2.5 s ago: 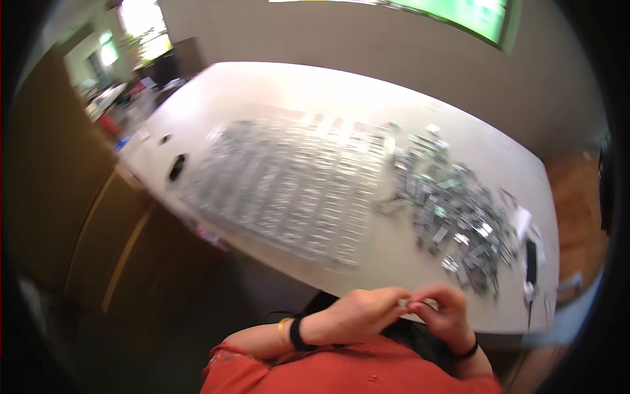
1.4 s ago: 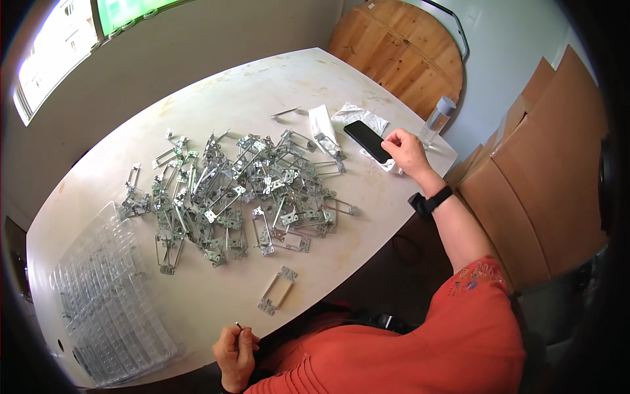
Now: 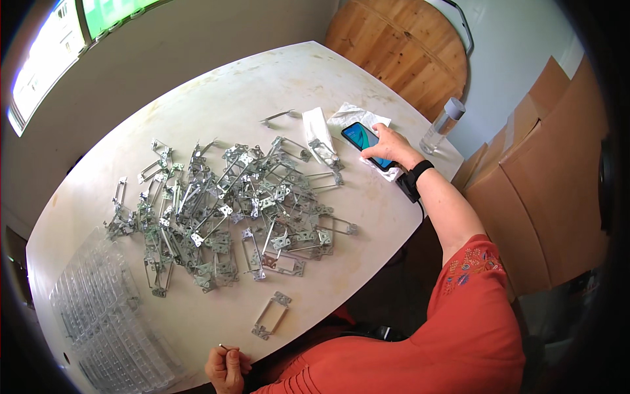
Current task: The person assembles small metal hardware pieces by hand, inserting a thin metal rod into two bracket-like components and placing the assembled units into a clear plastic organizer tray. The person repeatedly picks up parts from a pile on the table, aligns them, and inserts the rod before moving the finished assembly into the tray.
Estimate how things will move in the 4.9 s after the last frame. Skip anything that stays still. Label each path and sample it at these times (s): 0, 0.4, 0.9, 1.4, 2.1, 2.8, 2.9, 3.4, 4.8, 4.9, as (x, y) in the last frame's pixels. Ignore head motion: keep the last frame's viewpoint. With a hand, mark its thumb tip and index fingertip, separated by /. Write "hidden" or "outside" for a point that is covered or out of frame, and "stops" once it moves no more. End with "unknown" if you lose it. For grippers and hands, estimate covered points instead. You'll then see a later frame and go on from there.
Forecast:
thin metal rod: (223, 348) (224, 348) (224, 348) (226, 348) (241, 343) (282, 334) (281, 333) (273, 306) (253, 270) (252, 268)
rectangular metal bracket: (272, 315) (272, 315) (272, 315) (272, 315) (272, 315) (272, 315) (272, 315) (272, 315) (265, 314) (258, 315)
left hand: (233, 350)/(240, 352) (233, 350)/(239, 352) (233, 351)/(240, 352) (235, 352)/(242, 352) (244, 350)/(249, 352) (281, 344)/(281, 342) (280, 344)/(281, 342) (252, 338)/(245, 338) (265, 334)/(259, 321) (260, 334)/(254, 323)
right hand: (365, 157)/(376, 127) (365, 157)/(375, 128) (365, 156)/(375, 127) (366, 154)/(376, 126) (318, 208)/(308, 193) (290, 332)/(282, 331) (289, 331)/(282, 329) (278, 304)/(278, 294) (258, 266)/(259, 257) (257, 265)/(258, 256)

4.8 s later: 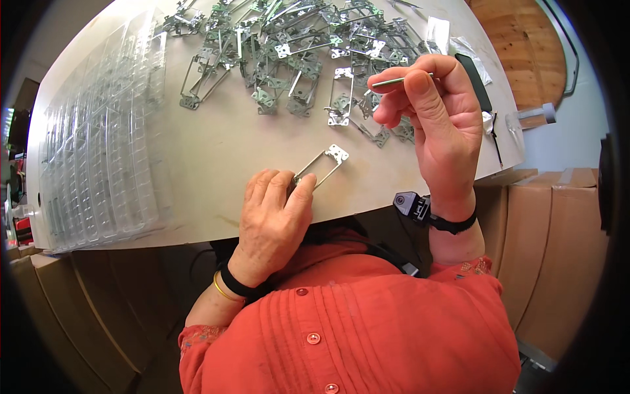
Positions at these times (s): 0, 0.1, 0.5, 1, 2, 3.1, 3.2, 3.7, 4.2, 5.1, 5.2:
thin metal rod: (396, 82) (385, 84) (346, 119) (329, 109) (298, 124) (344, 116) (342, 115) (285, 82) (299, 105) (311, 126) (305, 126)
rectangular metal bracket: (319, 168) (311, 166) (282, 166) (268, 161) (274, 163) (260, 151) stops
left hand: (298, 197)/(309, 174) (295, 194)/(302, 173) (256, 173)/(269, 169) (263, 181)/(250, 159) (266, 187)/(252, 161) (251, 170)/(237, 150) (243, 173)/(225, 152) (376, 257)/(377, 201) (385, 260)/(391, 224) (255, 180)/(234, 156) (265, 176)/(244, 151)
right hand: (418, 76)/(409, 72) (404, 79)/(398, 75) (349, 118)/(356, 111) (332, 113)/(341, 90) (302, 120)/(306, 113) (356, 104)/(352, 99) (357, 101)/(352, 96) (316, 59)/(294, 64) (261, 148)/(275, 136) (318, 122)/(328, 114) (309, 120)/(319, 113)

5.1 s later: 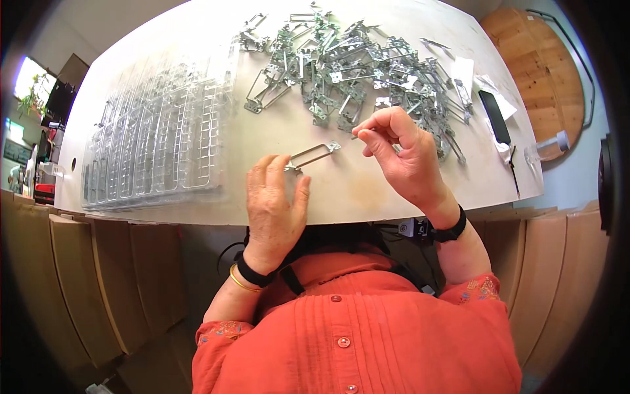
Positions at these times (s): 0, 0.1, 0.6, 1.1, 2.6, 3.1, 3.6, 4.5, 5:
thin metal rod: (356, 136) (351, 137) (348, 149) (350, 153) (356, 157) (356, 165) (354, 165) (357, 162) (353, 178)
rectangular metal bracket: (311, 157) (311, 157) (318, 167) (321, 170) stops
left hand: (303, 178)/(289, 154) (311, 177)/(297, 153) (308, 187)/(313, 175) (312, 192)/(320, 178) (313, 191)/(318, 179) (312, 191)/(314, 178) (313, 191)/(313, 178) (312, 190)/(314, 179) (302, 185)/(315, 170)
right hand: (361, 134)/(370, 128) (355, 132)/(363, 128) (353, 146)/(356, 140) (355, 152)/(358, 144) (361, 155)/(364, 147) (361, 165)/(363, 157) (358, 166)/(363, 159) (362, 161)/(365, 154) (358, 179)/(361, 173)

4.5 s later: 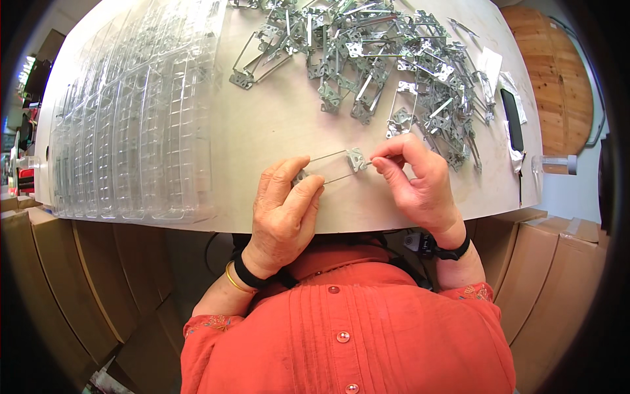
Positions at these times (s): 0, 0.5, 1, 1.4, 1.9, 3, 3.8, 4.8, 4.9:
thin metal rod: (371, 163) (364, 178) (350, 195) (362, 180) (363, 183) (372, 166) (369, 167) stops
rectangular metal bracket: (329, 168) (331, 170) (326, 174) (327, 177) (328, 176) (322, 169) (335, 188) stops
left hand: (313, 188)/(318, 178) (302, 184)/(320, 168) (319, 183)/(309, 153) (315, 179)/(312, 150) (319, 181)/(319, 158) (320, 189)/(317, 155) (331, 203)/(333, 167) stops
right hand: (378, 161)/(382, 154) (370, 181)/(374, 174) (356, 199)/(360, 189) (366, 185)/(375, 180) (362, 186)/(368, 181) (373, 171)/(375, 161) stops

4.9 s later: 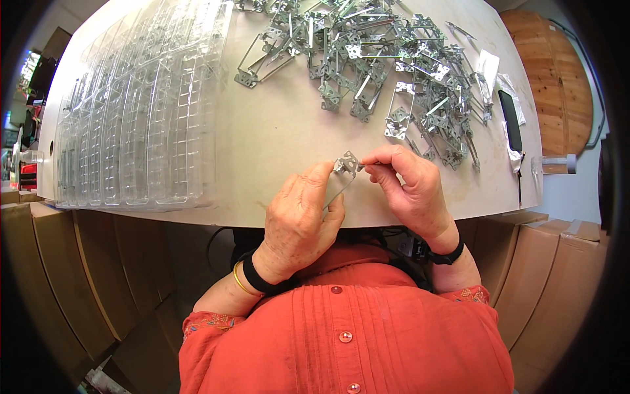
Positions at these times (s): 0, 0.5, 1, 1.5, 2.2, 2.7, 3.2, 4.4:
thin metal rod: (364, 164) (373, 162) (369, 163) (365, 163) (364, 163) (363, 163) (371, 161) (389, 172)
rectangular metal bracket: (334, 184) (336, 188) (341, 195) (341, 195) (341, 195) (341, 195) (341, 194) (309, 186)
left hand: (333, 197)/(333, 163) (334, 201)/(334, 167) (340, 208)/(342, 174) (341, 208)/(344, 174) (341, 207)/(344, 173) (339, 208)/(342, 173) (339, 207)/(343, 172) (320, 196)/(304, 168)
right hand: (368, 169)/(371, 160) (376, 164)/(382, 159) (369, 166)/(375, 160) (366, 166)/(373, 161) (363, 168)/(371, 162) (365, 167)/(370, 160) (374, 157)/(381, 154) (391, 172)/(392, 167)

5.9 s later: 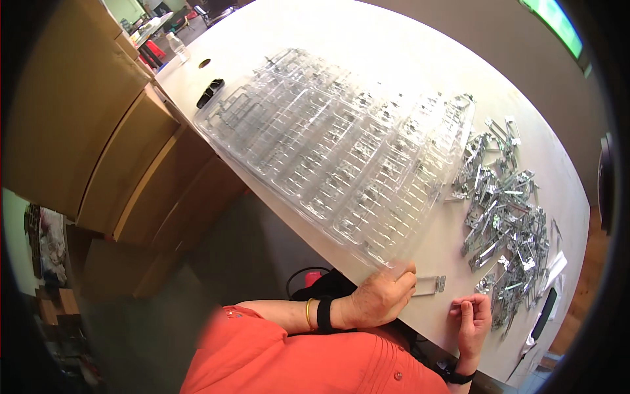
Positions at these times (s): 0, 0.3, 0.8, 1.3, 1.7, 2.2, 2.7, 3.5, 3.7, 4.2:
rectangular metal bracket: (424, 287) (425, 297) (382, 192) (289, 41) (293, 44) (283, 52) (299, 48) (297, 57) (300, 59) (300, 62)
left hand: (412, 289)/(412, 284) (414, 298)/(413, 295) (401, 289)/(394, 289) (267, 49)/(264, 58) (274, 47)/(270, 51) (271, 55)/(270, 58) (280, 51)/(280, 54) (284, 57)/(284, 59) (287, 59)/(288, 61) (285, 62)/(284, 67)

